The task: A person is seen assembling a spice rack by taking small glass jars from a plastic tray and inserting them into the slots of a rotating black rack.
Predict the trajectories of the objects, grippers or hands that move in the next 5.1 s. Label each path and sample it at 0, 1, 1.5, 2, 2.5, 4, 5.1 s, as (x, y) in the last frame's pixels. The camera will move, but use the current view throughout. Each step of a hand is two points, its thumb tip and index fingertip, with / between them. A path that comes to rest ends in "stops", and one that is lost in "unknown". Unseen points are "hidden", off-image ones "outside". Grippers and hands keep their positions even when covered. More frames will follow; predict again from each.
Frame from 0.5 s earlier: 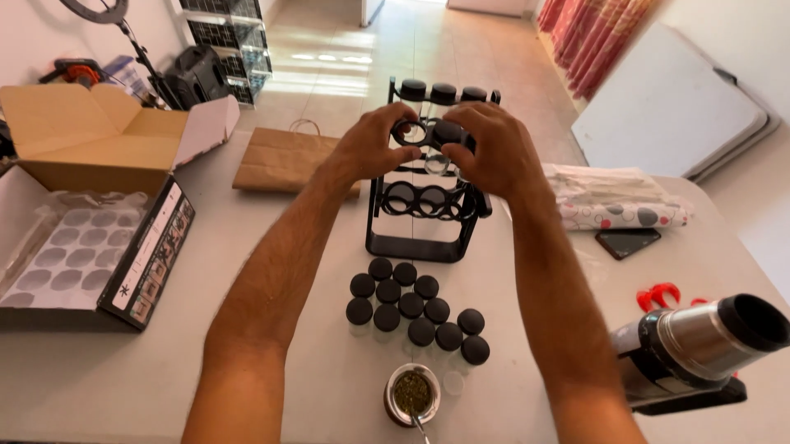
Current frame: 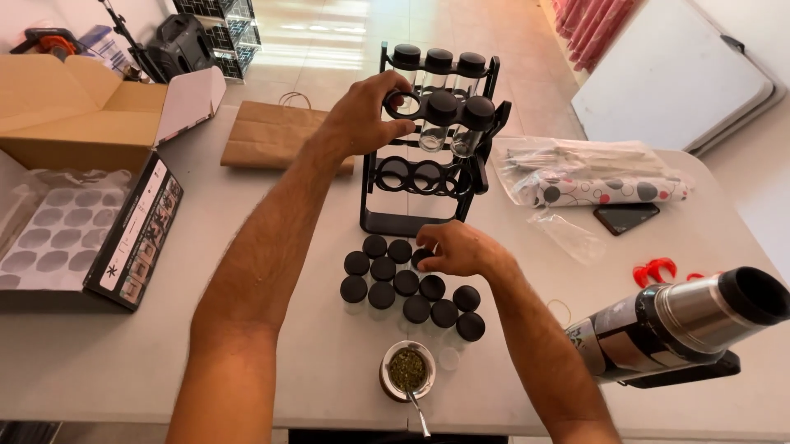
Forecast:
glass jar with black lid: (437, 120) (437, 120) (437, 120) (435, 74) (440, 77) stops
glass jar with black lid: (423, 263) (414, 76) (404, 106) (404, 73) stops
glass jar with black lid: (465, 333) (465, 333) (465, 333) (465, 333) (465, 333) (488, 311) (469, 146)
left hand: (411, 129)/(408, 97) (401, 139)/(398, 58) (409, 126)/(409, 54) (407, 28)/(383, 30) (404, 83)/(404, 69) (409, 142)/(404, 98) (414, 140)/(406, 108)
right hand: (419, 266)/(420, 247) (401, 79)/(413, 50) (434, 99)/(438, 51) (483, 141)/(483, 116) (489, 114)/(493, 85) (477, 318)/(493, 297) (481, 274)/(476, 250)

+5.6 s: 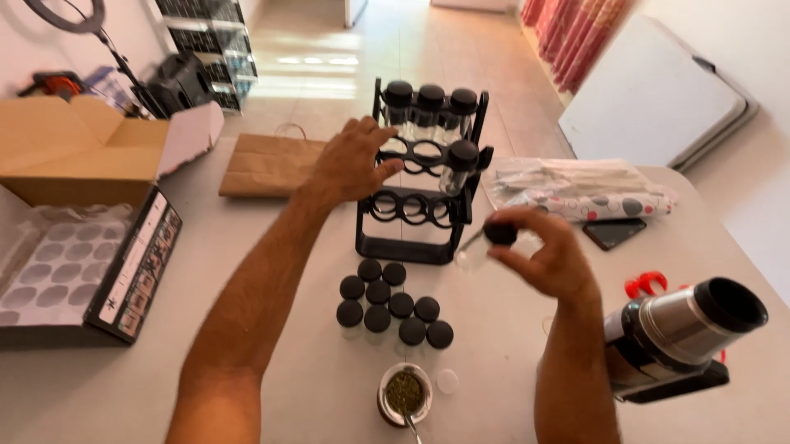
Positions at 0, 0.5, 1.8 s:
glass jar with black lid: (486, 243) (434, 119) (426, 162)
glass jar with black lid: (437, 342) (437, 342) (471, 224)
left hand: (405, 165)/(395, 133) (405, 164)/(397, 133) (406, 165)/(394, 114)
right hand: (482, 255)/(488, 217) (428, 126)/(436, 95) (469, 237)/(486, 208)

